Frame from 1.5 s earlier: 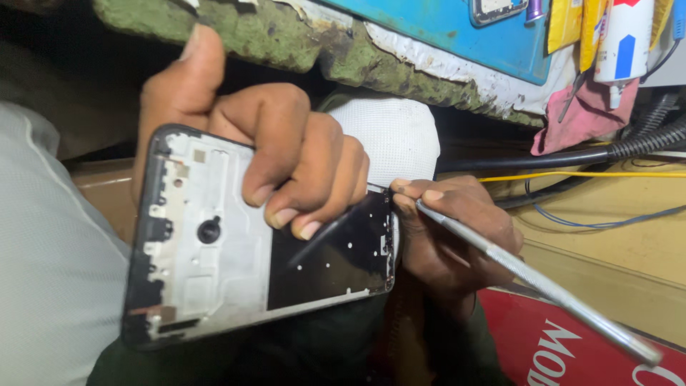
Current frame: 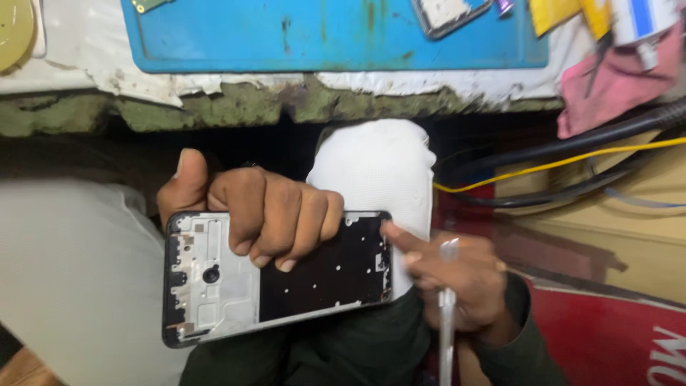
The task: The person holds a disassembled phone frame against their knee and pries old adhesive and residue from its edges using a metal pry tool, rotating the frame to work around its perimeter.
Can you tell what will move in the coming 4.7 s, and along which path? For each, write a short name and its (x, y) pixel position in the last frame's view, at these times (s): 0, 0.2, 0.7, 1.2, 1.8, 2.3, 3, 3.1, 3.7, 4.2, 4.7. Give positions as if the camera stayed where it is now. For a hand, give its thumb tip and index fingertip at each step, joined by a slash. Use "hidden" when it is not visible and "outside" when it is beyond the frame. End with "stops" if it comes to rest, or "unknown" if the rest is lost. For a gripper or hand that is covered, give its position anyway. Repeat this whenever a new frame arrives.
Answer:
disassembled phone frame: (277, 274) (271, 270) (272, 258) (270, 275) (274, 290) (277, 290) (277, 292) (278, 291) (279, 292) (278, 292) (273, 294)
metal pry tool: (447, 316) (466, 313) (521, 302) (524, 303) (516, 292) (515, 293) (519, 279) (519, 285) (522, 294) stops
left hand: (181, 144)/(224, 248) (179, 145)/(220, 247) (179, 137)/(220, 237) (167, 148)/(219, 256) (157, 172)/(223, 282) (160, 188)/(226, 294) (164, 195)/(226, 296) (165, 198)/(228, 296) (162, 202)/(226, 298) (162, 204)/(227, 296) (155, 208)/(218, 295)
right hand: (403, 264)/(401, 252) (404, 333)/(407, 319) (478, 267)/(465, 242) (424, 266)/(432, 261) (407, 256)/(421, 252) (405, 254)/(421, 250) (404, 249)/(420, 244) (405, 250)/(419, 246) (404, 254)/(418, 252) (404, 261)/(417, 257) (403, 268)/(416, 270)

